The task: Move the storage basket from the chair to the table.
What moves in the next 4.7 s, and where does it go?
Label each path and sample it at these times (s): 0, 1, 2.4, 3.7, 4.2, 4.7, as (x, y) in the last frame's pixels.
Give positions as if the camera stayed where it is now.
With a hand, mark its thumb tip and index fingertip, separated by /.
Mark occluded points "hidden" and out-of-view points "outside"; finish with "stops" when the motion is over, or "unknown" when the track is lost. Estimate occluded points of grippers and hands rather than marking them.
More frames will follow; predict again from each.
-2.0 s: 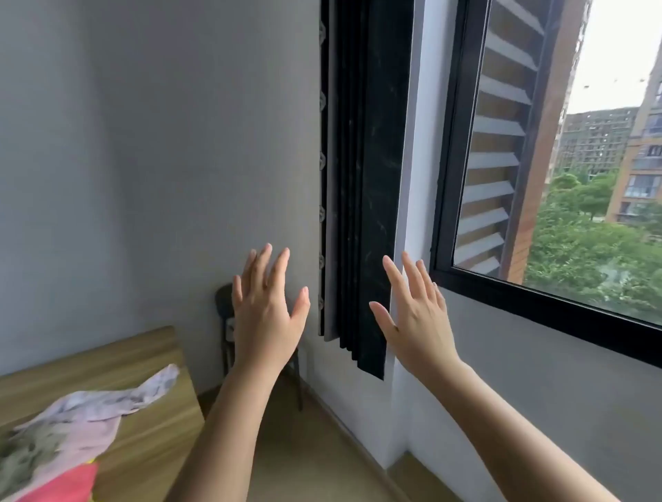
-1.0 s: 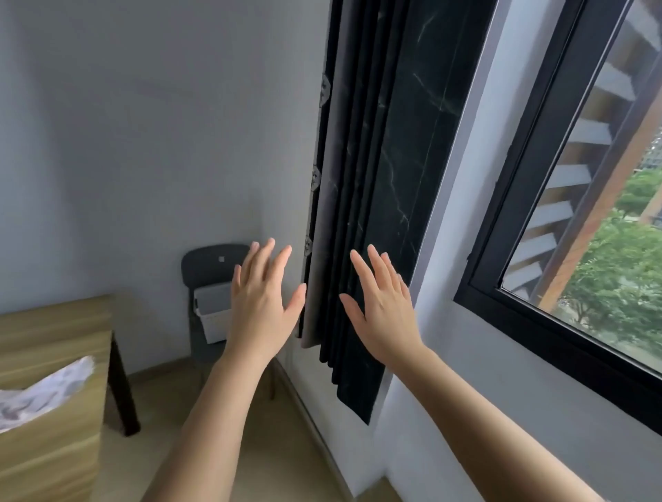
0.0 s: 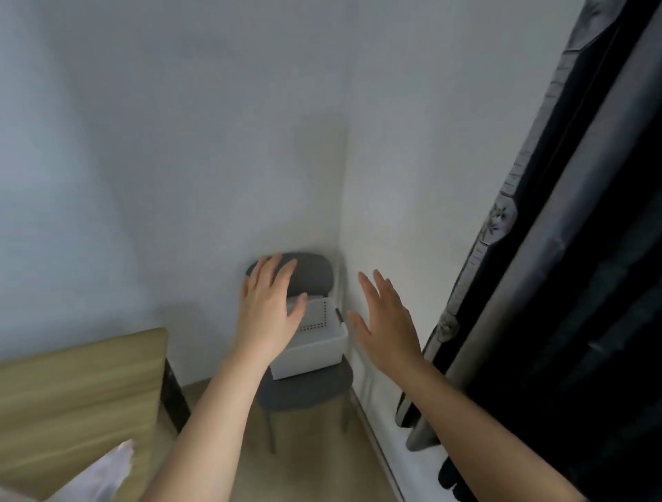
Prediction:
white perforated plastic basket: (307, 337) (307, 337) (308, 323) (213, 445) outside outside
left hand: (300, 296)/(290, 265) (283, 294)/(279, 288) (262, 324)/(263, 327) outside outside outside
right hand: (351, 306)/(362, 269) (334, 297)/(340, 287) (346, 287)/(346, 296) (268, 470)/(262, 431) outside outside

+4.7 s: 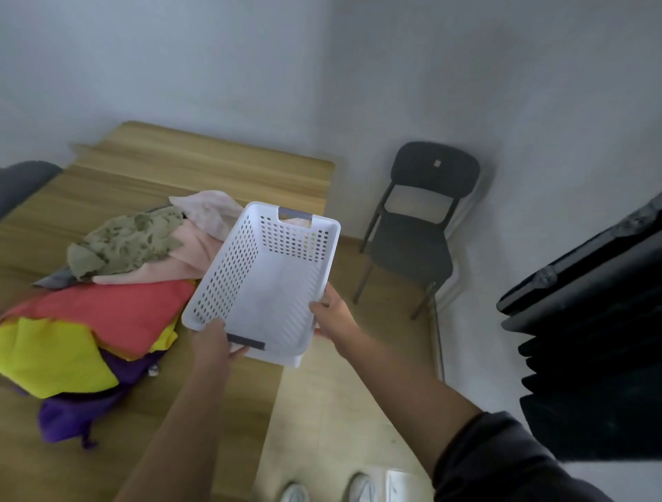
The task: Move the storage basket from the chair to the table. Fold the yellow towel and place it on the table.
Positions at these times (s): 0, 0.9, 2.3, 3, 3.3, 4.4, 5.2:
left hand: (226, 327)/(221, 317) (309, 442)/(314, 433) outside outside (62, 471)/(56, 485) (14, 411)/(12, 404) (9, 393)/(14, 396)
right hand: (312, 307)/(311, 280) (404, 457)/(395, 441) outside outside (88, 500)/(84, 487) (28, 463)/(21, 449) (55, 415)/(71, 387)

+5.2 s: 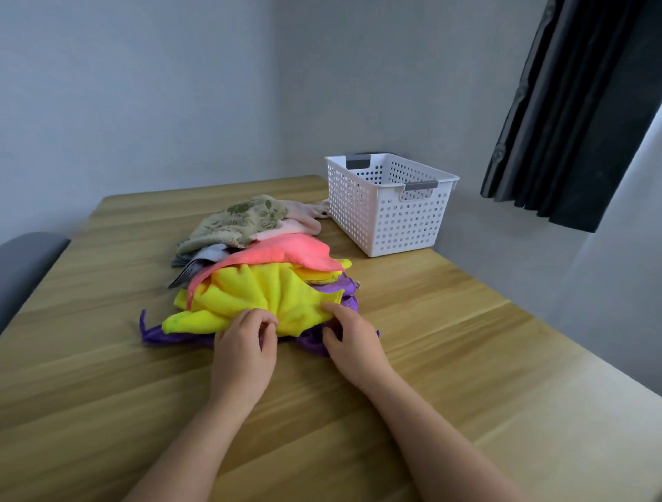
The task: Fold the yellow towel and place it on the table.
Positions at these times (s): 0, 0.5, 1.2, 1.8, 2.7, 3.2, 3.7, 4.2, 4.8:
yellow towel: (259, 298) (276, 306) (267, 330) (264, 333) (326, 292) (313, 279) (306, 291) (318, 276) (348, 173)
left hand: (272, 324)/(276, 327) (275, 338)/(264, 298) (289, 342)/(296, 283) (235, 294)/(246, 294) (200, 31)/(221, 54) (87, 67)/(132, 56) (105, 19)/(114, 31) (95, 21)/(107, 51) outside
right hand: (327, 326)/(322, 296) (344, 303)/(343, 306) (311, 328)/(307, 333) (288, 372)/(317, 369) (414, 203)/(449, 206) (516, 132)/(506, 143) (545, 86)/(525, 96) (573, 35)/(555, 42) outside

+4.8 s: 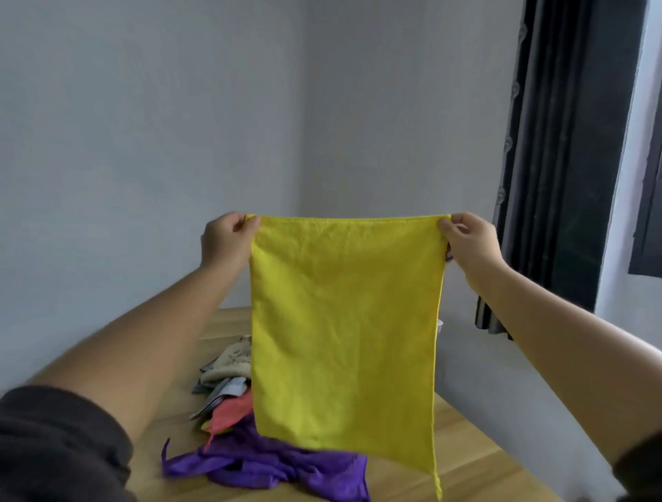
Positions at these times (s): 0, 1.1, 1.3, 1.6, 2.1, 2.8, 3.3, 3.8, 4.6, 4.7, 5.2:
yellow towel: (346, 336) outside outside outside outside outside outside outside outside outside outside
left hand: (259, 214)/(251, 233) outside outside (247, 500)/outside (264, 496)/(258, 498) (264, 491)/(259, 494) (263, 487)/(258, 493) (247, 464)/(241, 475) (248, 434)/(247, 440) (236, 416)/(240, 417) (224, 445)/(221, 449)
right hand: (443, 218)/(439, 222) outside outside (446, 494)/outside (398, 499)/(401, 499) (413, 475)/(420, 488) (417, 478)/(418, 476) (425, 464)/(423, 469) (440, 445)/(430, 448) (445, 429)/(445, 451) (472, 446)/(482, 474)

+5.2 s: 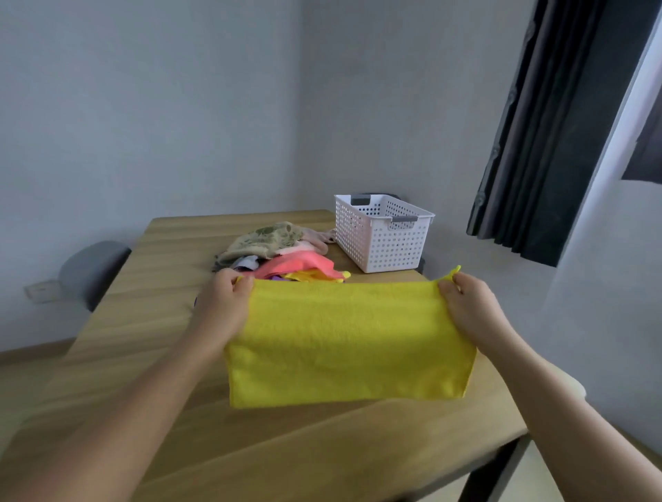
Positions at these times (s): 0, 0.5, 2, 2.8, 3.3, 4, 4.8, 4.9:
yellow towel: (350, 342) (338, 377) (341, 381) (357, 392) (358, 414) (380, 407) (372, 385) (374, 384)
left hand: (248, 273)/(245, 280) (264, 321)/(262, 317) (301, 370)/(287, 343) (314, 416)/(312, 380) (323, 468)/(322, 408) (335, 374)/(337, 376) (310, 353)/(320, 343) (317, 341)/(325, 341)
right hand: (444, 279)/(449, 298) (408, 321)/(411, 327) (374, 366)/(371, 331) outside/(324, 422) outside/(319, 474) (443, 383)/(428, 393) (431, 352)/(422, 336) (438, 348)/(425, 328)

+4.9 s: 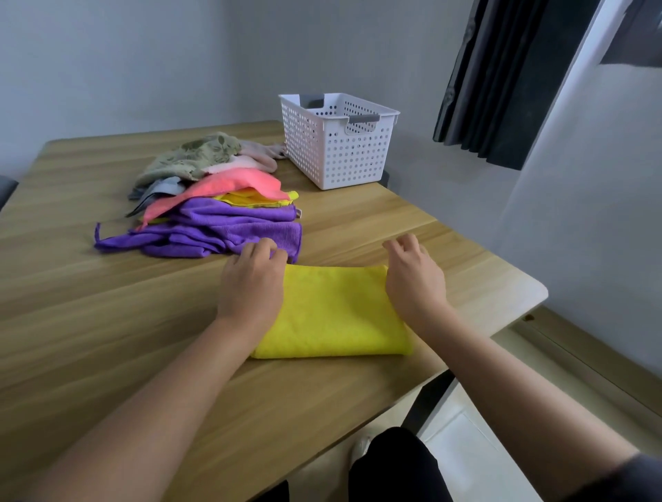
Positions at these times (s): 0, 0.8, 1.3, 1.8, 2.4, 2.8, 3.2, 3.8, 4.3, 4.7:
yellow towel: (333, 311) (328, 313) (330, 336) (335, 374) (329, 376) (327, 382) (339, 368) (345, 331) stops
left hand: (263, 272)/(274, 270) (318, 314)/(305, 266) (319, 366)/(313, 295) (327, 497)/(323, 352) (306, 480)/(300, 390) (314, 464)/(312, 395) (270, 426)/(301, 396) (298, 291)/(285, 319) (298, 302)/(306, 299) (315, 319)/(315, 281)
right hand: (402, 265)/(389, 244) (342, 315)/(348, 269) (351, 388)/(345, 307) (409, 402)/(376, 360) (352, 433)/(328, 392) (357, 453)/(324, 414) (389, 403)/(365, 385) (392, 295)/(398, 318) (407, 294)/(398, 273) (375, 328)/(374, 288)

